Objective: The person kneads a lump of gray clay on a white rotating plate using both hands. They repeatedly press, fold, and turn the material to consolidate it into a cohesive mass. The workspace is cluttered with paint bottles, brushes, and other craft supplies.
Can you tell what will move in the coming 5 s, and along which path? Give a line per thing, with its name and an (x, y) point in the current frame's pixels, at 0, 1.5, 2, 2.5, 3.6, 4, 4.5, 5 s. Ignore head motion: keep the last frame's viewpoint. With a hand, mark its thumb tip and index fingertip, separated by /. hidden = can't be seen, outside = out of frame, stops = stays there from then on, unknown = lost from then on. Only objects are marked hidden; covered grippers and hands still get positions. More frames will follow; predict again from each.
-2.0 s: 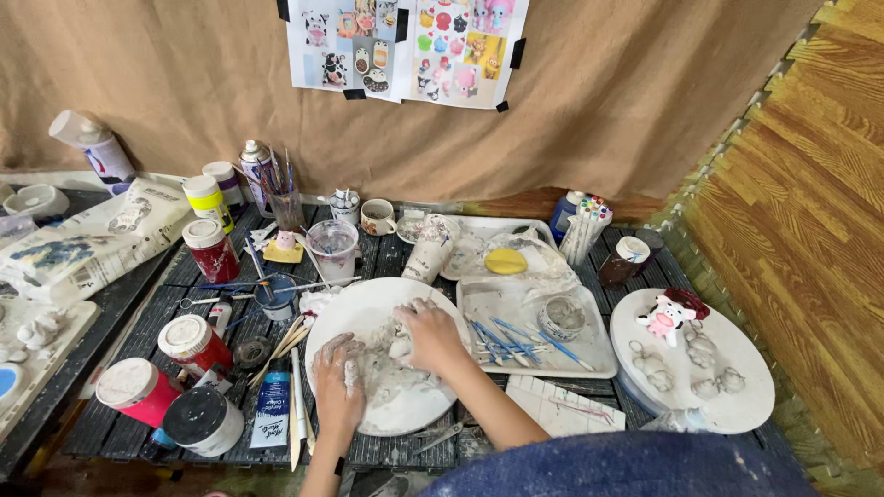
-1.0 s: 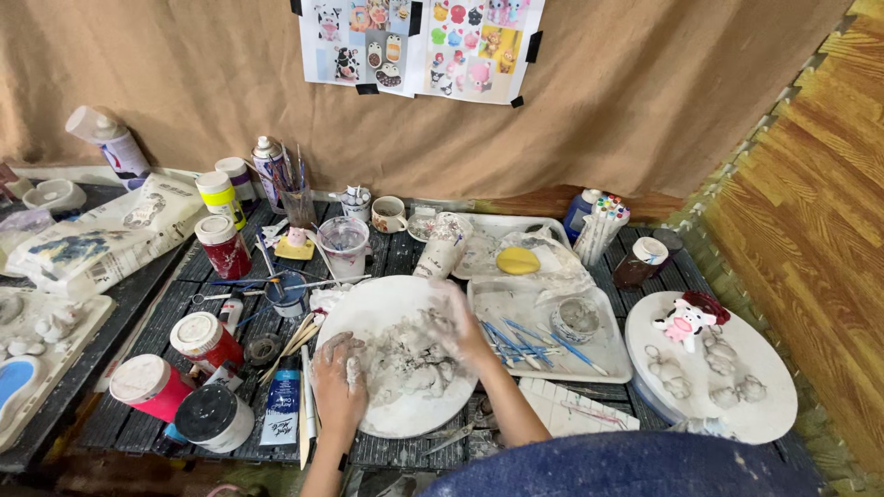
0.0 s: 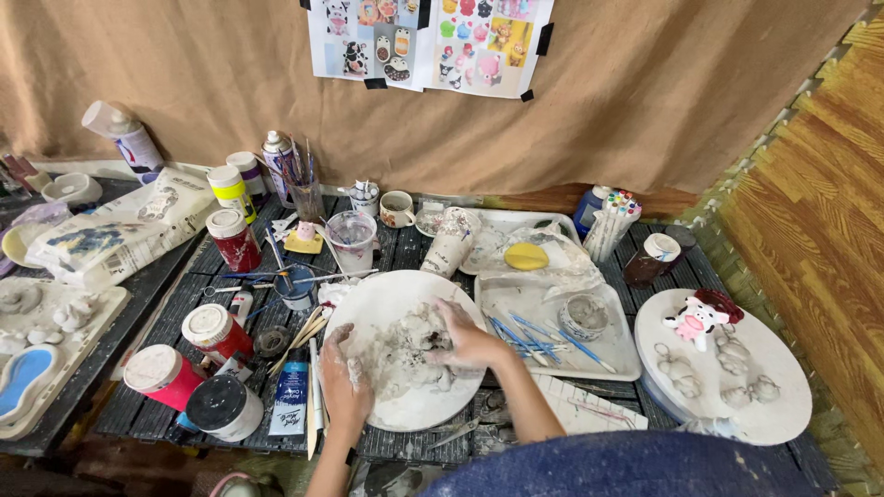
lump of gray clay: (421, 344) (423, 354) (421, 336) (444, 353) (431, 347) (425, 336) (425, 337) (414, 344)
left hand: (353, 354)/(347, 329) (358, 353)/(355, 331) (362, 356)/(358, 333) (361, 355)/(360, 334) (368, 355)/(371, 341) (373, 358)/(376, 344) (351, 354)/(350, 334) (346, 346)/(340, 327)
right hand: (427, 344)/(438, 293) (408, 382)/(412, 346) (376, 349)/(398, 323) (396, 376)/(412, 360) (396, 311)/(421, 327) (381, 307)/(402, 321) (376, 296)/(379, 326) (401, 335)/(416, 290)

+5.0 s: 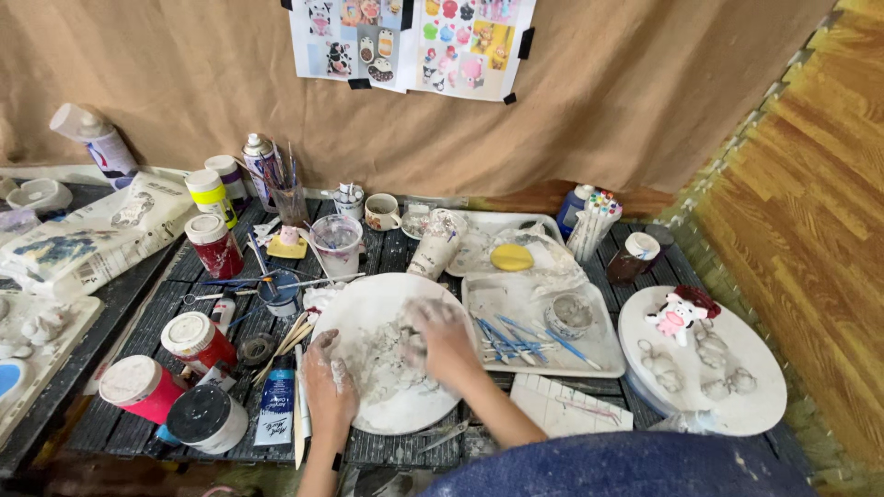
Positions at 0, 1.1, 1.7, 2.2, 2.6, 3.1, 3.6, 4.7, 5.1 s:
lump of gray clay: (410, 348) (417, 351) (423, 348) (427, 340) (425, 342) (424, 325) (424, 325) (417, 347) (415, 346)
left hand: (338, 352)/(332, 333) (348, 356)/(342, 338) (271, 367)/(336, 305) (307, 320)/(395, 277) (317, 322)/(410, 287) (365, 363)/(457, 316) (351, 391)/(441, 339) (388, 371)/(373, 343) (390, 375)/(372, 347)
right hand: (393, 339)/(408, 294) (395, 303)/(409, 308) (417, 336)/(417, 311) (426, 364)/(427, 337) (428, 368)/(435, 341) (438, 358)/(443, 344) (438, 355)/(437, 343) (404, 334)/(411, 303) (396, 338)/(408, 289)

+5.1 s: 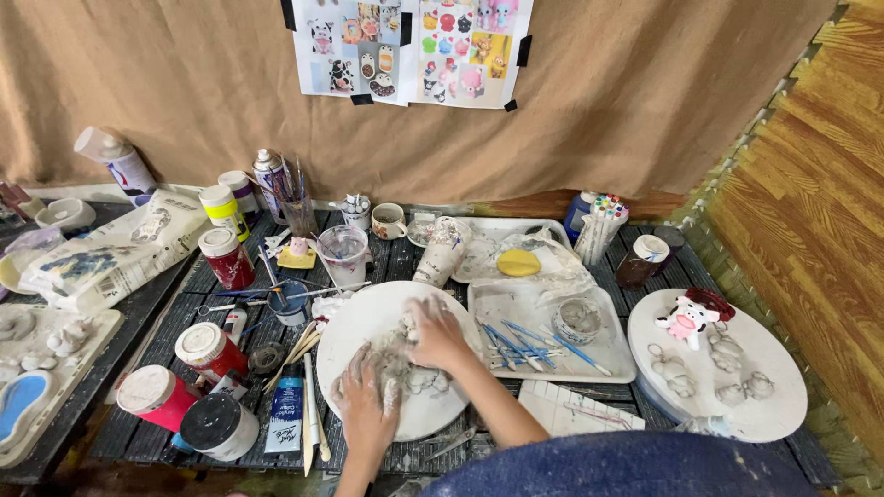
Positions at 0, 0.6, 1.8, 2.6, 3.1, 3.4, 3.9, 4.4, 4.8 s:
left hand: (397, 382)/(379, 355) (390, 376)/(371, 352) (385, 375)/(363, 347) (385, 369)/(369, 345) (385, 370)/(369, 346) (382, 373)/(366, 344) (382, 379)/(354, 343) (383, 384)/(363, 348) (391, 389)/(365, 349)
right hand: (403, 346)/(415, 297) (390, 317)/(403, 313) (451, 346)/(460, 311) (419, 383)/(422, 303) (423, 350)/(422, 321) (425, 341)/(441, 292) (391, 368)/(409, 327) (400, 347)/(406, 334) (401, 356)/(398, 336)

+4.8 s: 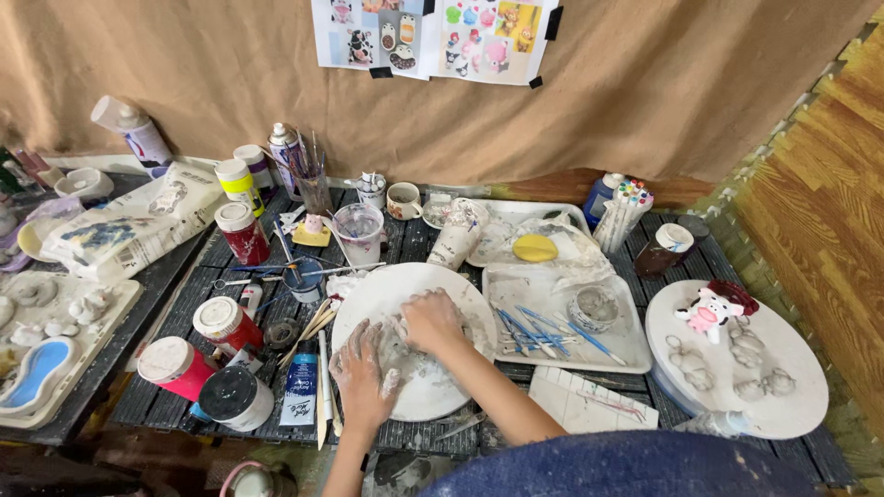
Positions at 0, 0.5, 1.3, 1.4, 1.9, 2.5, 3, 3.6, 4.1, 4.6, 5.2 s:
lump of gray clay: (425, 333) (424, 320) (425, 323) (423, 324) (429, 335) (437, 341) (437, 335) (426, 343) (416, 341) (413, 341) (402, 335)
left hand: (402, 366)/(377, 326) (403, 366)/(369, 323) (396, 360)/(367, 321) (397, 361)/(368, 321) (387, 353)/(363, 321) (449, 367)/(436, 309) (447, 344)/(442, 317) (355, 347)/(366, 309) (379, 344)/(375, 320) (389, 351)/(376, 326) (383, 351)/(373, 325)
right hand: (412, 334)/(409, 314) (407, 324)/(404, 320) (410, 332)/(419, 299) (409, 329)/(418, 298) (427, 314)/(429, 280) (454, 327)/(452, 316) (469, 330)/(462, 324) (431, 367)/(430, 311) (423, 369)/(418, 306) (418, 372)/(423, 304) (403, 344)/(408, 300)

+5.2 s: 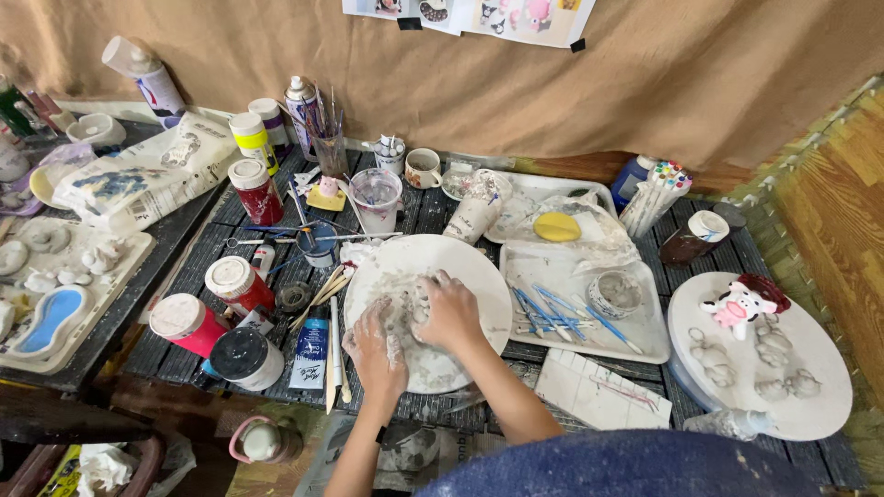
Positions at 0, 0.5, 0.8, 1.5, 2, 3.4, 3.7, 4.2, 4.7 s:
left hand: (397, 331)/(387, 302) (397, 330)/(386, 304) (418, 334)/(391, 302) (419, 319)/(416, 293) (423, 308)/(404, 285) (422, 304)/(418, 284) (417, 313)/(412, 290) (381, 332)/(377, 295) (379, 336)/(368, 306)
right hand: (416, 323)/(423, 277) (411, 320)/(408, 286) (450, 298)/(452, 272) (444, 306)/(447, 286) (434, 299)/(437, 284) (440, 289)/(442, 277) (449, 301)/(447, 274) (399, 335)/(406, 290) (417, 332)/(406, 310)

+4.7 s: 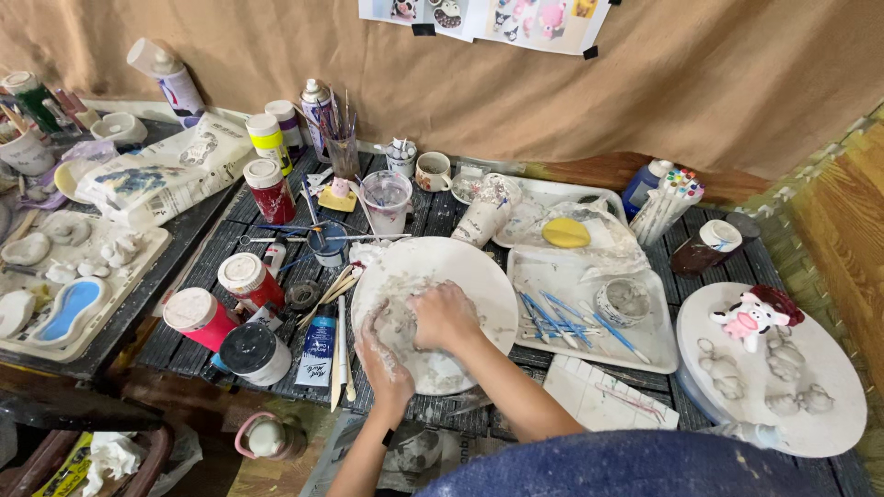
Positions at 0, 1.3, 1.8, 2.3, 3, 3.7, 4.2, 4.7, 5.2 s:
lump of gray clay: (418, 322) (453, 322) (444, 320) (436, 318) (437, 330) (441, 335) (446, 328) (439, 325) (449, 362)
left hand: (387, 337)/(378, 307) (474, 336)/(467, 305) (377, 314)/(386, 275) (443, 353)/(410, 307) (446, 356)/(411, 314) (428, 345)/(412, 319) (438, 314)/(442, 322) (432, 331)/(423, 318) (465, 377)/(464, 358)
right hand: (425, 335)/(415, 312) (535, 302)/(505, 283) (489, 314)/(482, 301) (425, 302)/(439, 289) (433, 332)/(443, 315) (457, 316)/(464, 300) (450, 314)/(449, 312) (473, 323)/(467, 296) (494, 318)/(519, 289)

